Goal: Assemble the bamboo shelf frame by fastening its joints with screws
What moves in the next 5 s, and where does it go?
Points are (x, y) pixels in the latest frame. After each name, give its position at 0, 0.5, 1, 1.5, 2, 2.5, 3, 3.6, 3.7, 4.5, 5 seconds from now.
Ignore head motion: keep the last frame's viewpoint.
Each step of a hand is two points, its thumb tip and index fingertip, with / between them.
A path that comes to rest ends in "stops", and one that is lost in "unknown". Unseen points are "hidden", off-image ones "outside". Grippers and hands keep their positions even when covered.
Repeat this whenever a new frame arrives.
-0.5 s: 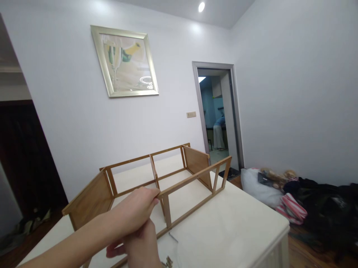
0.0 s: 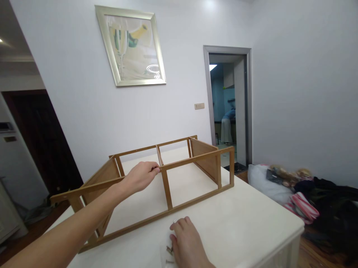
metal hex key: (180, 230) (180, 230) (177, 222) (193, 218) (197, 220) stops
left hand: (158, 169)/(156, 176) (159, 166)/(162, 164) (160, 168)/(165, 165) stops
right hand: (176, 236)/(170, 233) (198, 230)/(189, 233) (192, 229)/(185, 229) (205, 222)/(201, 226) (187, 243)/(176, 243) (187, 240)/(178, 242) (187, 240)/(178, 242) (183, 246)/(177, 247) (183, 246)/(177, 248) (181, 242)/(176, 249) (183, 238)/(176, 241)

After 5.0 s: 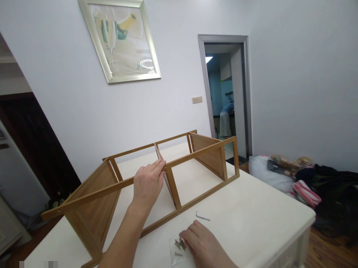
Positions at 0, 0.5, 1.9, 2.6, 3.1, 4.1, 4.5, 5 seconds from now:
right hand: (189, 237)/(182, 241) (190, 234)/(182, 233) (169, 165)/(175, 164) (169, 166)/(173, 165) (169, 165)/(170, 165) (202, 210)/(201, 211) (191, 197)/(188, 196) (164, 168)/(163, 169)

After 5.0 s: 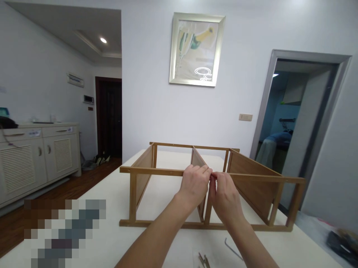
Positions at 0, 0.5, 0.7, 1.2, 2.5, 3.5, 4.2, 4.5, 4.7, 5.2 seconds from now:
bamboo ladder-shaped side frame: (209, 203) (208, 204) (208, 204) (209, 202) (209, 203) (209, 199) (217, 202) (206, 199) stops
left hand: (208, 173)/(211, 173) (208, 173)/(210, 174) (207, 174)/(210, 174) (206, 174)/(211, 173) (207, 174)/(210, 174) (204, 176)/(211, 171) (207, 193)/(224, 187) (197, 222)/(198, 217) (198, 229)/(198, 224) (196, 225)/(198, 222)
right hand: (212, 178)/(209, 178) (215, 178)/(210, 183) (215, 178)/(211, 181) (212, 176)/(214, 181) (216, 179)/(212, 179) (218, 209)/(218, 215) outside/(209, 259) outside/(205, 262) outside/(206, 267) (216, 266)/outside

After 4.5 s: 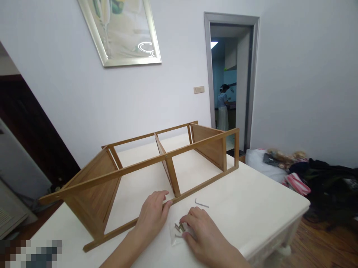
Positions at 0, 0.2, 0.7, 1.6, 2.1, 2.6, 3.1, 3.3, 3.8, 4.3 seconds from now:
metal screw: hidden (180, 225) (182, 224) (183, 218) (181, 198) (179, 200) stops
left hand: (168, 200)/(169, 195) (172, 204)/(173, 199) (170, 202)/(173, 197) (171, 202)/(170, 188) (173, 202)/(170, 180) (171, 203)/(173, 185) stops
right hand: (187, 233)/(180, 226) (188, 230)/(181, 229) (189, 223)/(184, 229) (186, 216)/(187, 223) (185, 194)/(185, 198) (184, 200)/(182, 204) (184, 200)/(181, 204) (183, 200)/(180, 203) stops

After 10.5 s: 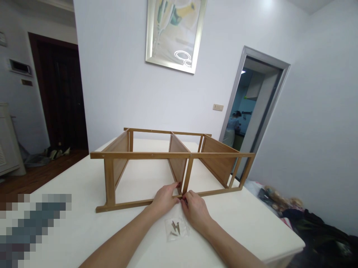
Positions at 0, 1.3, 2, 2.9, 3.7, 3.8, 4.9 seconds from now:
left hand: (177, 199)/(182, 184) (177, 200)/(182, 184) (177, 200)/(182, 185) (175, 200)/(180, 185) (176, 201)/(179, 186) (176, 201)/(179, 185) (178, 195)/(180, 197)
right hand: (185, 199)/(184, 201) (185, 198)/(184, 201) (185, 199)/(184, 200) (212, 186)/(212, 192) (200, 209)/(200, 210) (200, 209)/(200, 210) (205, 211)/(201, 212)

